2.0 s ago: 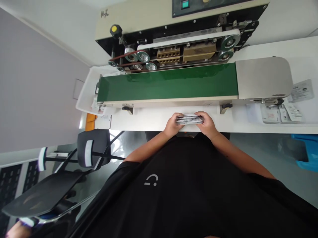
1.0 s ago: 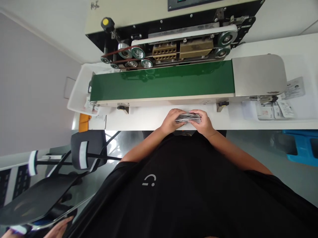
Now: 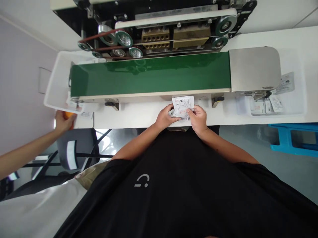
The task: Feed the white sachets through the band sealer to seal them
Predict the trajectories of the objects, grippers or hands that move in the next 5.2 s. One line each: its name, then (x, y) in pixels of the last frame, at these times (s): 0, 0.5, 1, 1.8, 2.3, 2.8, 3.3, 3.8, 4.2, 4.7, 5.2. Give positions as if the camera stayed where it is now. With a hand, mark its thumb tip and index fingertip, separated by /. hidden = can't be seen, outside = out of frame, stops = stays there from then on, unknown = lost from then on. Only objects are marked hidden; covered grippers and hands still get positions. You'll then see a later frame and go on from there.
stack of white sachets: (181, 110) (179, 110) (175, 108) (175, 109) (176, 108) (176, 109) stops
white sachet: (183, 106) (182, 109) (187, 117) (192, 121) (223, 75) (241, 64) (240, 63) (230, 46) (208, 51) stops
left hand: (182, 120)/(176, 106) (179, 117)/(176, 108) (177, 114)/(172, 104) (179, 115)/(173, 106) stops
right hand: (187, 110)/(186, 108) (186, 109)/(185, 108) (189, 115)/(190, 116) (191, 114)/(190, 110) (225, 86)/(230, 70) (234, 83)/(245, 66) (251, 58)/(249, 58) (230, 40)/(240, 38) (243, 59)/(257, 45) (177, 88)/(176, 86) (184, 109)/(182, 110)

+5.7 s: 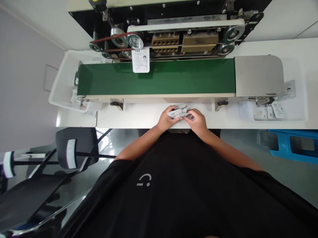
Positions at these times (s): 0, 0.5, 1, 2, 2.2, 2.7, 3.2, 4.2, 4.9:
white sachet: hidden hidden (189, 110) (233, 82) (239, 61) (240, 49) (212, 54) (157, 58) (157, 58)
right hand: (184, 117)/(186, 117) (185, 116)/(187, 115) (192, 112)/(194, 111) (235, 91)/(235, 91) (249, 68)/(249, 69) (246, 61)/(247, 60) (212, 67)/(222, 65) (182, 117)/(184, 117) (188, 112)/(187, 112)

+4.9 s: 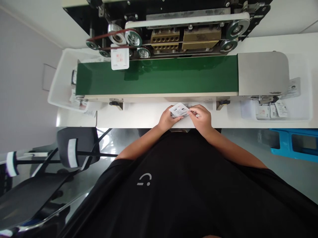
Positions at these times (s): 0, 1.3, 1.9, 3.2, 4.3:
white sachet: (180, 109) (244, 51) (210, 53) stops
white sachet: hidden hidden hidden (181, 115) (242, 51)
right hand: (188, 112)/(188, 112) (251, 61)/(252, 62) (233, 64)/(230, 67) (187, 116)/(189, 117) (242, 63)/(249, 54)

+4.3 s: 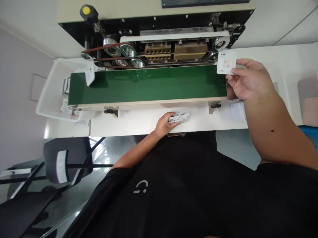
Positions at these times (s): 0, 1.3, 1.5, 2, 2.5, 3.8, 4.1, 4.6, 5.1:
white sachet: (227, 62) (67, 78) stops
white sachet: hidden hidden hidden (190, 118) (220, 109) (213, 63) (78, 80) stops
right hand: (228, 72)/(233, 63) (181, 119)/(178, 117) (181, 120)/(180, 116) (186, 119)/(190, 113) (220, 106)/(226, 103) (223, 66)/(232, 68) (194, 113)/(197, 114) (182, 121)/(181, 118) (181, 119)/(180, 118)

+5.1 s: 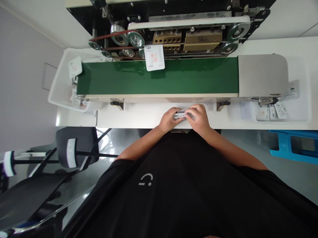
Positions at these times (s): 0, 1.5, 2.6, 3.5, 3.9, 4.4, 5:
white sachet: hidden (229, 53) (169, 56) (169, 56) (169, 56) (169, 56) hidden
white sachet: hidden hidden (196, 105) (237, 89) (245, 75) (248, 53) (213, 53)
right hand: (187, 114)/(185, 114) (236, 55)/(240, 53) (200, 105)/(201, 104) (239, 90)/(237, 90) (237, 86)/(239, 79) (249, 63)/(246, 57) (222, 88)/(223, 78)

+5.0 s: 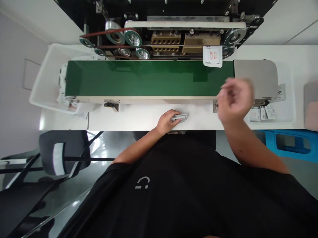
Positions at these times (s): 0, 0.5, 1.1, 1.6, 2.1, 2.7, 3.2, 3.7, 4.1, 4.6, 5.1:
stack of white sachets: (180, 117) (178, 118) (180, 119) (179, 119) (178, 119) (179, 124) stops
white sachet: hidden hidden (184, 115) (213, 100) (236, 79) (184, 113) (249, 63) (236, 56) (215, 56) stops
white sachet: hidden hidden hidden (210, 102) (227, 80) (179, 114) (180, 112) (181, 111) (180, 112) (182, 114) (284, 50)
right hand: (220, 91)/(221, 81) (185, 117)/(181, 116) (191, 114)/(189, 115) (222, 101)/(223, 95) (232, 88)/(237, 80) (190, 117)/(187, 117) (252, 73)/(254, 71) (240, 65)/(240, 58) (236, 61)/(238, 55) (187, 116)/(190, 120) (274, 64)/(273, 63)

